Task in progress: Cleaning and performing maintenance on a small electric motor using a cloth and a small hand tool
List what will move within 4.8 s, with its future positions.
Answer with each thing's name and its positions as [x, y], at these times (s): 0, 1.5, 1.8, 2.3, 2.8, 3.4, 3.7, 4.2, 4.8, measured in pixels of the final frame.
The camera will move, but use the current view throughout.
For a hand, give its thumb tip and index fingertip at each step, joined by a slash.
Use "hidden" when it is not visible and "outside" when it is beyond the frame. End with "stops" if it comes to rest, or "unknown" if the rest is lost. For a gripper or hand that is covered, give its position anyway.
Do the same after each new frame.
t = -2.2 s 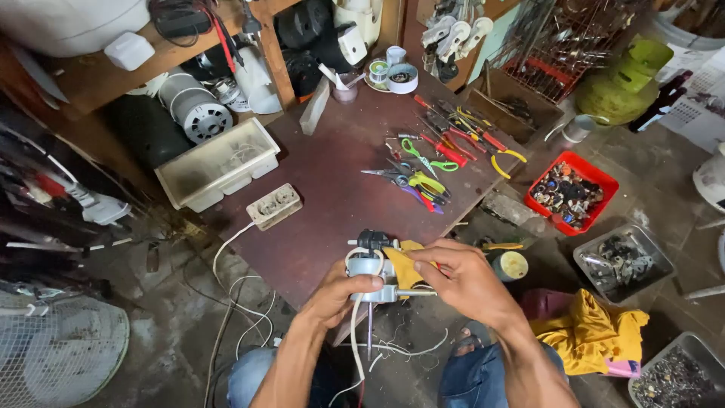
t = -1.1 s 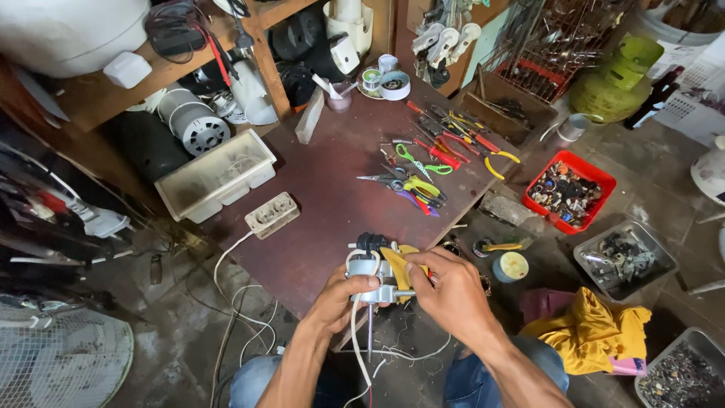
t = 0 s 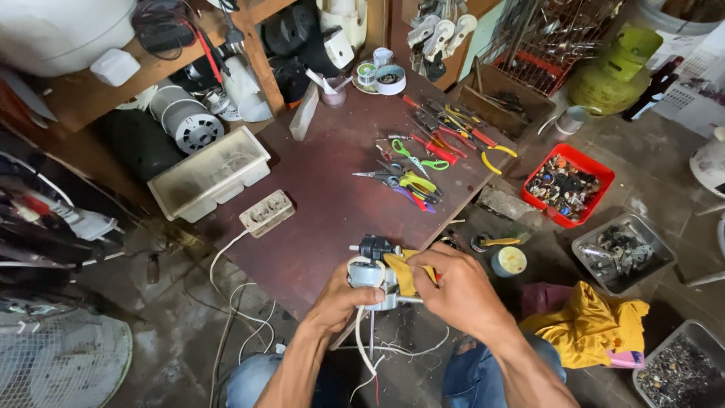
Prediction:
small electric motor with shaft and wires: [373, 279] [365, 277] [368, 272] [358, 274] [356, 264] [366, 271] [364, 268] [356, 271] [359, 275]
small screwdriver with red and yellow handle: [431, 273] [429, 285] [428, 285] [416, 280] [444, 289] [427, 294] [416, 295] [426, 288] [427, 290]
left hand: [383, 298]/[383, 270] [368, 307]/[379, 266] [379, 308]/[375, 265] [368, 314]/[364, 246] [371, 300]/[364, 245] [376, 309]/[369, 247] [373, 304]/[366, 245] [367, 301]/[358, 241] [368, 304]/[362, 249]
right hand: [417, 268]/[408, 264] [415, 277]/[404, 273] [413, 279]/[403, 275] [398, 281]/[388, 282] [425, 281]/[416, 279] [405, 287]/[399, 284] [399, 289]/[392, 280] [404, 279]/[395, 272] [400, 286]/[390, 283]

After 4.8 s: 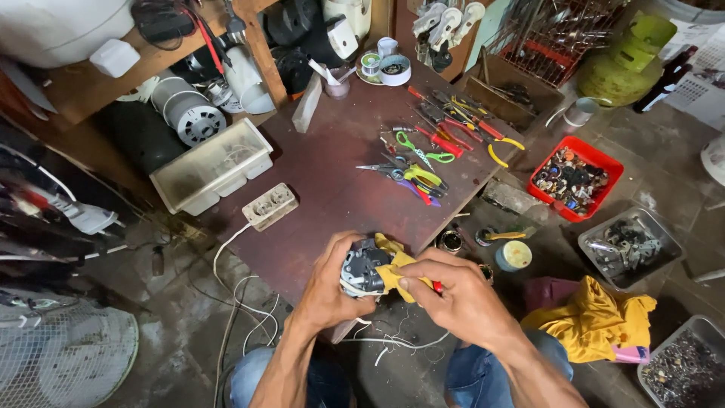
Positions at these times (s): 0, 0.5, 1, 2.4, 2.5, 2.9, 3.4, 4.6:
small electric motor with shaft and wires: [364, 269] [378, 275] [366, 266] [378, 270] [381, 270] [378, 270] [368, 254] [361, 256]
small yellow cloth: [398, 267] [404, 258] [404, 253] [397, 261] [399, 263] [420, 250] [401, 250] [390, 271]
small screwdriver with red and yellow handle: [433, 284] [447, 285] [451, 281] [449, 238] [452, 240] [506, 225] hidden hidden
left hand: [373, 298]/[367, 242] [377, 293]/[378, 249] [378, 287]/[361, 236] [359, 287]/[373, 242] [359, 285]/[377, 244] [362, 296]/[373, 244] [363, 283]/[353, 235] [335, 270]/[351, 235]
right hand: [405, 280]/[396, 277] [425, 288]/[411, 288] [422, 280]/[412, 277] [429, 275]/[407, 263] [429, 274]/[407, 263] [456, 249]/[440, 239] [417, 268]/[415, 261] [409, 270]/[393, 257]

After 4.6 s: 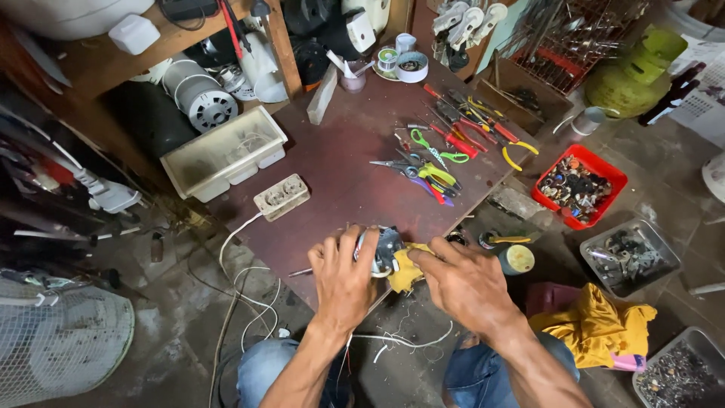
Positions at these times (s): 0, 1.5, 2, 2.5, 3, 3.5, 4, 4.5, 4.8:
small electric motor with shaft and wires: [379, 252] [380, 249] [377, 242] [366, 238] [378, 248] [378, 246] [354, 237] [366, 239] [369, 241]
small yellow cloth: [408, 267] [409, 269] [398, 270] [389, 264] [405, 268] [389, 248] [387, 277] [374, 256] [382, 269]
left hand: [351, 265]/[371, 229] [379, 274]/[368, 228] [363, 267]/[358, 226] [356, 264]/[349, 221] [366, 259]/[376, 228] [377, 269]/[370, 229] [367, 248]/[336, 218] [367, 244]/[348, 222] [368, 246]/[351, 221]
right hand: [427, 268]/[412, 254] [428, 267]/[419, 257] [401, 263]/[401, 263] [401, 263]/[395, 243] [425, 257]/[416, 257] [402, 256]/[403, 255] [408, 281]/[408, 271] [387, 269]/[379, 252] [396, 286]/[392, 270]

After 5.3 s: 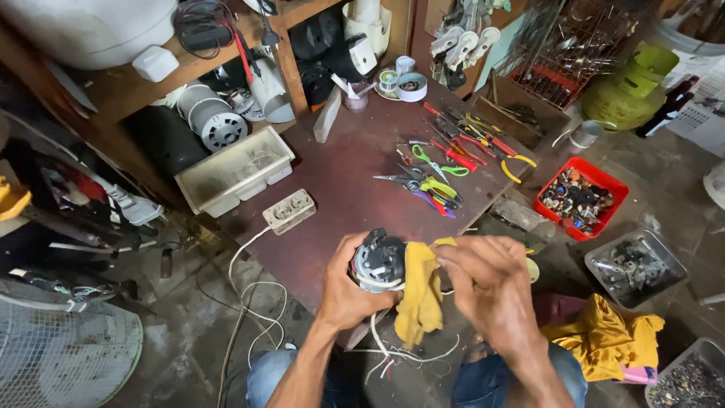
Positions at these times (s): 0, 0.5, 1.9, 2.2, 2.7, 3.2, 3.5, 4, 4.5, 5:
small electric motor with shaft and wires: [378, 262] [392, 281] [397, 284] [395, 287] [397, 288] [399, 284] [394, 285] [409, 242] [387, 256] [366, 248]
small yellow cloth: [419, 294] [431, 288] [428, 297] [430, 291] [433, 291] [435, 279] [425, 281] [434, 253] [420, 282] [414, 275]
small screwdriver with red and yellow handle: hidden hidden hidden hidden hidden hidden hidden [413, 291] [401, 323] [410, 322]
left hand: [396, 295]/[378, 236] [405, 318]/[399, 246] [400, 322]/[401, 249] [402, 325]/[404, 254] [405, 326]/[407, 256] [407, 328]/[393, 249] [398, 323]/[391, 254] [386, 265]/[413, 186] [397, 278]/[397, 253] [364, 282]/[367, 195]
right hand: [446, 260]/[434, 258] [444, 263]/[410, 248] [417, 261]/[416, 255] [465, 262]/[406, 261] [455, 273]/[414, 254] [437, 263]/[419, 240] [410, 318]/[400, 252] [430, 243]/[429, 245] [423, 274]/[404, 263] [432, 270]/[409, 268]

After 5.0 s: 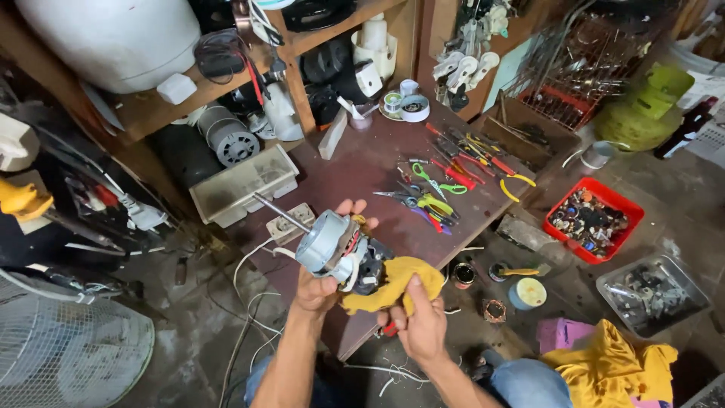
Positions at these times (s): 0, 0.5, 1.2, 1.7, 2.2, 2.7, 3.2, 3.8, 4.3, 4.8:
small electric motor with shaft and wires: [341, 253] [326, 265] [329, 242] [341, 248] [332, 258] [343, 259] [337, 258] [342, 262] [328, 265] [321, 277]
small yellow cloth: [397, 283] [386, 294] [387, 269] [400, 242] [392, 291] [384, 286] [379, 286] [387, 293] [381, 304] [358, 321]
small screwdriver with red and yellow handle: [390, 329] [408, 322] [403, 280] [416, 265] [417, 278] hidden hidden hidden hidden hidden
left hand: [335, 283]/[347, 205] [302, 285]/[354, 245] [302, 240]/[357, 226] [332, 251]/[360, 231] [325, 273]/[348, 237] [347, 276]/[358, 250] [338, 271]/[353, 241] [341, 279]/[358, 247] [317, 286]/[351, 241] [302, 294]/[337, 242]
right hand: [414, 279]/[392, 277] [400, 263]/[399, 261] [393, 248]/[390, 263] [421, 231]/[406, 249] [397, 273]/[399, 271] [399, 290]/[388, 276] [389, 276]/[383, 276] [399, 283]/[391, 282] [384, 284]/[383, 285] [375, 309]/[372, 287]

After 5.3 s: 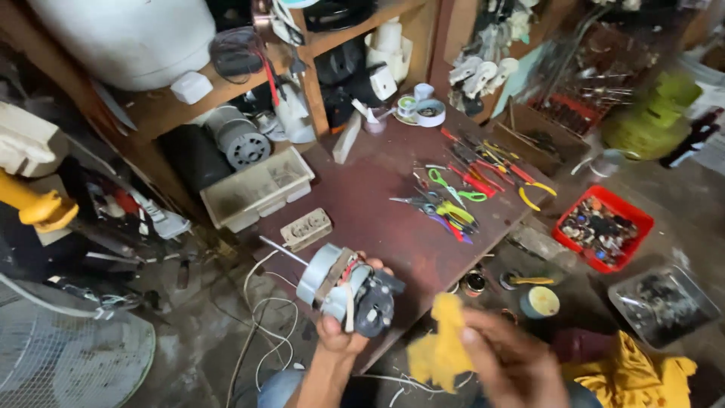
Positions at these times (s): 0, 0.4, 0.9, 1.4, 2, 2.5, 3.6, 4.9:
small electric motor with shaft and wires: [346, 290] [366, 298] [375, 282] [380, 288] [385, 287] [400, 273] stops
small yellow cloth: [441, 346] [458, 326] [432, 341] [436, 358] [441, 366] [444, 350] [434, 345] [428, 330]
small screwdriver with red and yellow handle: hidden hidden [466, 347] [469, 351] [472, 354] [475, 343] [453, 325] hidden
left hand: [333, 331]/[368, 265] [344, 330]/[386, 264] [356, 299]/[392, 260] [378, 317]/[401, 266] [395, 321]/[403, 265] [386, 271]/[413, 253] [409, 284]/[396, 263] [413, 284]/[392, 266]
right hand: [466, 334]/[453, 321] [488, 341]/[460, 308] [438, 327]/[431, 316] [445, 341]/[435, 334] [444, 336]/[430, 331] [447, 326]/[432, 319] [439, 315]/[436, 312] [441, 316]/[444, 319]

